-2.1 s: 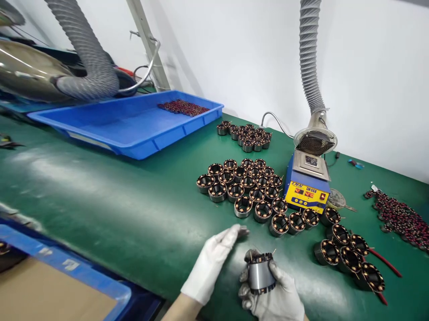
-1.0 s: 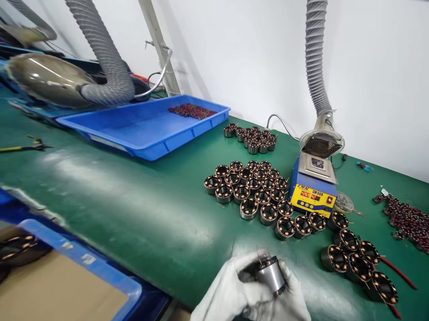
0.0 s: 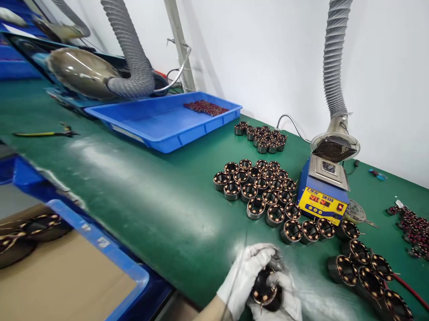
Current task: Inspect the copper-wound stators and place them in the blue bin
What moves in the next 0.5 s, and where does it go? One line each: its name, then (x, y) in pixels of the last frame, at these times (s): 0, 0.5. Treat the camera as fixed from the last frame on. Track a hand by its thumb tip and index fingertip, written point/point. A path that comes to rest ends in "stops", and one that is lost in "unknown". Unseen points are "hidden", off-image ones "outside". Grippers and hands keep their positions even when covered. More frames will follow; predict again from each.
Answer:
left hand: (274, 253)/(275, 252) (265, 259)/(266, 269)

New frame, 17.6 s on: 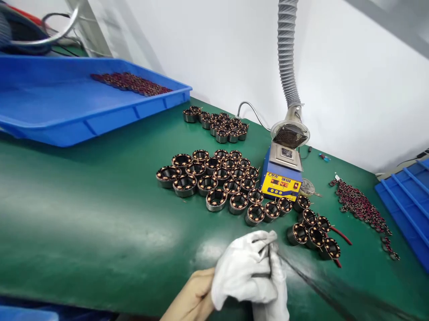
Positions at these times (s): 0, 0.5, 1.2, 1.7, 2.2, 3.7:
copper-wound stator with steel casing: (255, 215) (255, 215) (250, 245) (245, 278) (241, 286) (253, 282)

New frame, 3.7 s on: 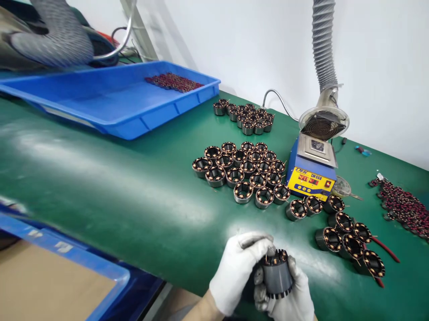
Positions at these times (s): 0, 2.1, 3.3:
copper-wound stator with steel casing: (277, 273) (265, 272) (265, 268)
left hand: (268, 240)/(269, 244) (267, 243)/(267, 239) (254, 219)/(254, 213)
right hand: (287, 255)/(262, 264) (248, 273)/(261, 266) (249, 271)/(262, 266)

